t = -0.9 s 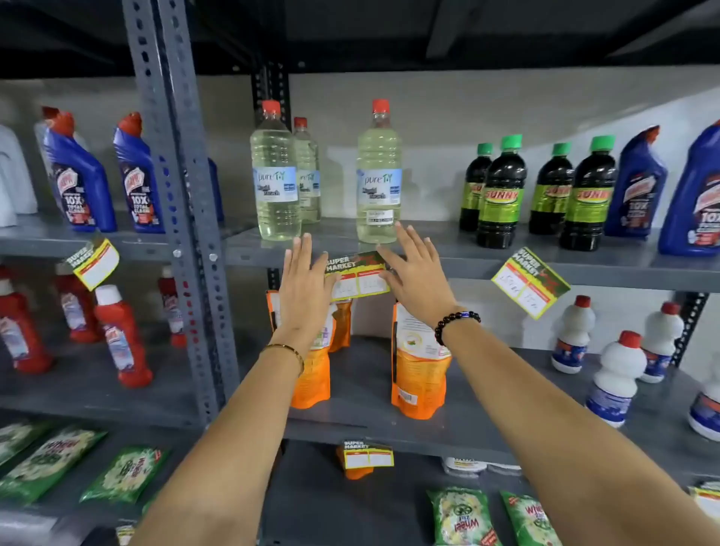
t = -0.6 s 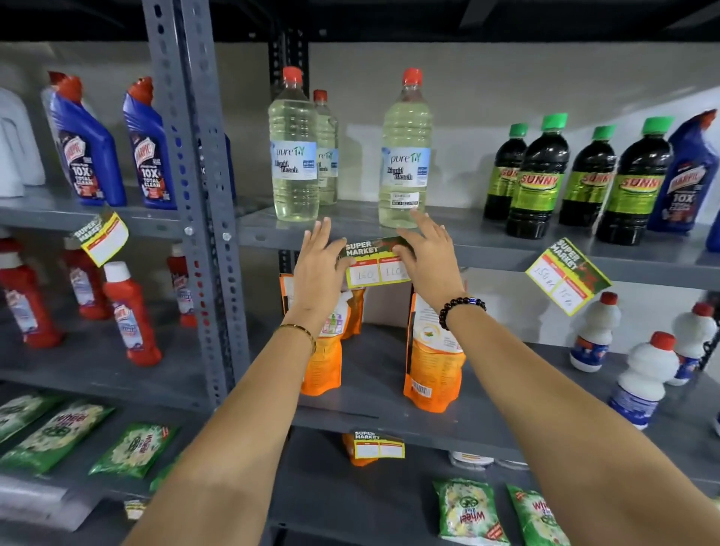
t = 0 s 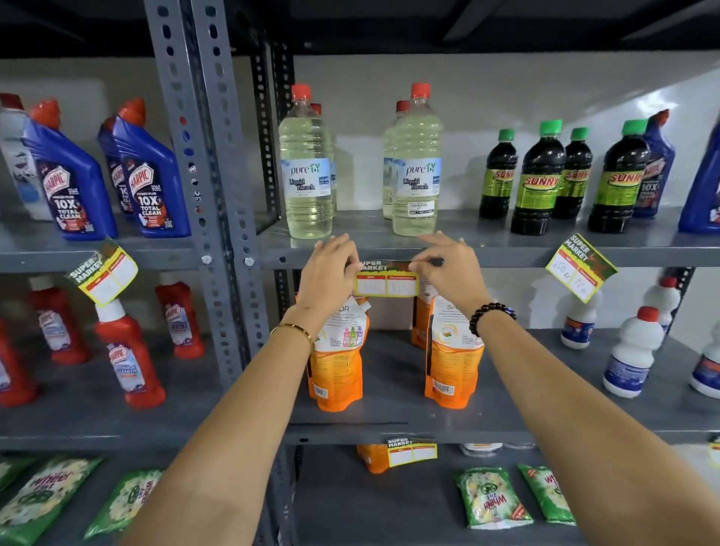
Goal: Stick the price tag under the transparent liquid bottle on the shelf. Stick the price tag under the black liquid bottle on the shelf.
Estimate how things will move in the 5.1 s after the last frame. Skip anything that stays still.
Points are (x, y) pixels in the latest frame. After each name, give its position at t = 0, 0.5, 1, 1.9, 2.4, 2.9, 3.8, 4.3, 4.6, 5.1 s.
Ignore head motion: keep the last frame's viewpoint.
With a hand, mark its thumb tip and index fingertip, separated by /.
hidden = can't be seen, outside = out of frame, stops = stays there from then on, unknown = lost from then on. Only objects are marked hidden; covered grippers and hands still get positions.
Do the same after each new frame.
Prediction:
yellow supermarket price tag: (387, 279) (366, 274) (368, 270) (375, 272) (365, 271) stops
yellow supermarket price tag: (582, 267) (582, 267) (582, 267) (582, 267) (582, 267) (582, 270) (623, 277) (617, 270) (614, 270) (609, 271)
left hand: (357, 263)/(351, 269) (335, 252)/(333, 259) (340, 249)/(336, 252) (364, 249)/(348, 244) (517, 263)/(507, 228) (582, 240)/(579, 230) (599, 254)/(610, 261) (601, 249)/(603, 253) (611, 251)/(596, 244) (607, 245)/(586, 248)
right hand: (413, 263)/(410, 261) (395, 252)/(391, 257) (394, 247)/(400, 247) (379, 248)/(388, 240) (571, 265)/(590, 249) (611, 270)/(604, 265) (658, 258)/(654, 265) (644, 249)/(651, 254) (630, 249)/(633, 247) (627, 250)/(629, 244)

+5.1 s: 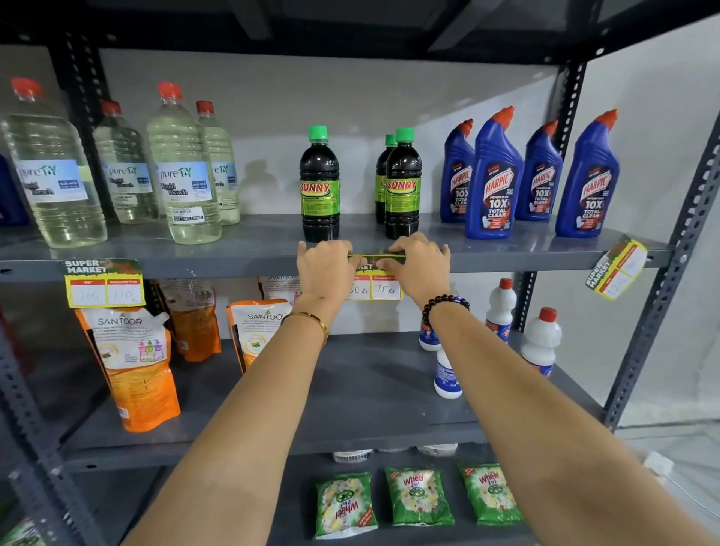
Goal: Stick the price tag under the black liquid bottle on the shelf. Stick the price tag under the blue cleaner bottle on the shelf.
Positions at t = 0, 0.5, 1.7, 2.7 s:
yellow supermarket price tag: (376, 278) (359, 278) stops
yellow supermarket price tag: (616, 267) (616, 267) (614, 272) (569, 273)
left hand: (361, 253)/(348, 256) (434, 266)/(417, 244) (586, 266)/(578, 268) (553, 248)/(541, 248)
right hand: (382, 257)/(391, 251) (471, 265)/(472, 241) (630, 245)/(626, 245) (589, 253)/(587, 255)

